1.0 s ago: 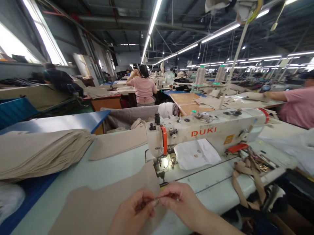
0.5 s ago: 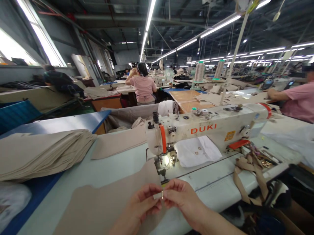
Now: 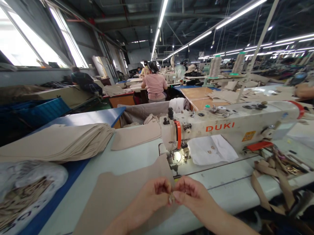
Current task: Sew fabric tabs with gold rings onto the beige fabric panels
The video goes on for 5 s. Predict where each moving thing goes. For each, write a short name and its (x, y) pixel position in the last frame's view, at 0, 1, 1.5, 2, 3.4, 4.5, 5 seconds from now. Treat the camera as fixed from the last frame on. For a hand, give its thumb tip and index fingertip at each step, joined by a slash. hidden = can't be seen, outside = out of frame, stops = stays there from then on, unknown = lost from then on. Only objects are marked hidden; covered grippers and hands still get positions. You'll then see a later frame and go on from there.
small gold ring: (171, 198) (171, 196) (147, 227) hidden hidden hidden hidden
beige fabric tab: (172, 199) (173, 196) (173, 206) hidden hidden hidden hidden
beige fabric tab: hidden hidden hidden hidden hidden (26, 211) (148, 197)
left hand: (172, 200)/(170, 198) (171, 197)/(168, 193) (148, 231)/(144, 224) outside outside/(3, 214) (22, 214)/(30, 212) (147, 206)/(146, 204)
right hand: (172, 197)/(176, 195) (178, 191)/(176, 200) (176, 201)/(179, 198) outside (111, 225)/(108, 230) (124, 220)/(117, 225) (148, 196)/(145, 199)

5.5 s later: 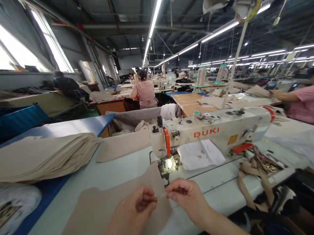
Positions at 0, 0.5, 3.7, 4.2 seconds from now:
small gold ring: (156, 200) (162, 207) (162, 203) (161, 205)
beige fabric tab: (162, 195) (165, 201) (165, 201) (164, 206)
left hand: (156, 205)/(154, 200) (160, 210)/(159, 206) (160, 208)/(163, 209) (163, 208)/(165, 214)
right hand: (165, 197)/(166, 194) (170, 200)/(170, 195) (166, 205)/(167, 205) (167, 209)/(166, 213)

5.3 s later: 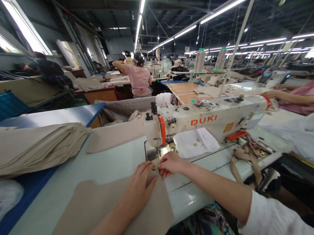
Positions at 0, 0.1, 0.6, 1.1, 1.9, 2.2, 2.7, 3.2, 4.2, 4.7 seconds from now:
beige fabric panel: (115, 206) (115, 206) (117, 206) (119, 204) (116, 202) (116, 203) (117, 201) (117, 201) (124, 186) (126, 182)
left hand: (154, 175)/(156, 167) (155, 172)/(157, 169) (157, 168)/(159, 174) (158, 167)/(160, 172) (159, 168)/(161, 171) (159, 168)/(161, 171) (160, 168)/(162, 170) (160, 168)/(162, 169) (160, 158)/(163, 158) (159, 156)/(161, 155)
right hand: (157, 169)/(160, 170) (159, 169)/(160, 170) (160, 165)/(160, 170) (164, 171)/(165, 172) (167, 186)/(167, 185) (163, 187)/(164, 187) (164, 187)/(164, 188) (163, 183)/(164, 184) (164, 164)/(163, 164) (163, 161)/(163, 162)

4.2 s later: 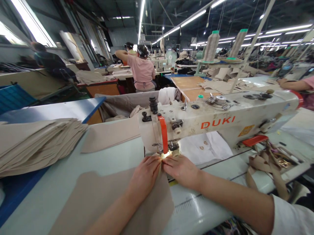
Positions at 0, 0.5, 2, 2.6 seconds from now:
beige fabric panel: (117, 198) (120, 192) (116, 202) (116, 200)

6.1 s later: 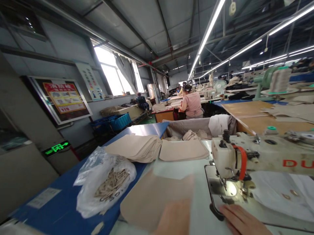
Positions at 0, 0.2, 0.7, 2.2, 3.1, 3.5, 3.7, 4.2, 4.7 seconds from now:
beige fabric panel: (157, 199) (170, 208) (190, 202) stops
beige fabric tab: hidden hidden hidden hidden hidden hidden (226, 202) (230, 210) (234, 214)
small gold ring: (287, 196) (287, 196) (287, 196) (287, 196) (280, 186) (272, 198) (256, 208) (240, 214) (237, 217)
left hand: (180, 208)/(187, 210) (213, 227)/(213, 227) (119, 182)/(123, 182) (220, 198)/(219, 200) (214, 189)/(212, 189) (216, 191)/(217, 193) (227, 202)/(230, 208) (228, 209)/(231, 214) (231, 217)/(233, 224)
right hand: (229, 222)/(219, 207) (223, 228)/(212, 215) (231, 234)/(216, 229) (254, 203)/(250, 206) (289, 191)/(280, 191) (274, 198)/(270, 196) (258, 207)/(259, 208) (245, 222)/(240, 212) (243, 221)/(238, 220)

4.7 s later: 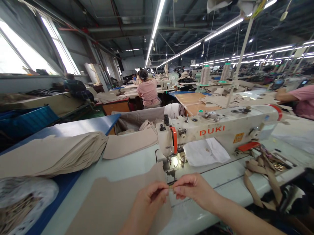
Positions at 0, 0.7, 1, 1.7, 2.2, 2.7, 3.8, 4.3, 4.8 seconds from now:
beige fabric panel: (119, 202) (119, 202) (119, 202) (119, 202) (119, 202) (119, 202) (122, 204) (128, 211) (129, 209)
beige fabric tab: (170, 187) (167, 197) (164, 198) (167, 203) (169, 200) (169, 198) (179, 189) (166, 174) (167, 173)
small gold ring: (173, 188) (170, 197) (169, 197) (168, 201) (167, 200) (167, 197) (175, 193) (162, 176) hidden
left hand: (168, 191)/(170, 195) (170, 197)/(167, 197) (163, 189)/(165, 195) (166, 206)/(165, 205) (169, 203)/(163, 205) (170, 200)/(164, 198) (158, 178)/(160, 171) (162, 184)/(163, 174) (166, 176)/(168, 180)
right hand: (174, 190)/(173, 190) (170, 197)/(171, 195) (169, 196)/(170, 195) (167, 211)/(168, 201) (174, 202)/(173, 206) (173, 200)/(173, 203) (181, 191)/(183, 193) (167, 176)/(168, 179) (168, 176)/(168, 179)

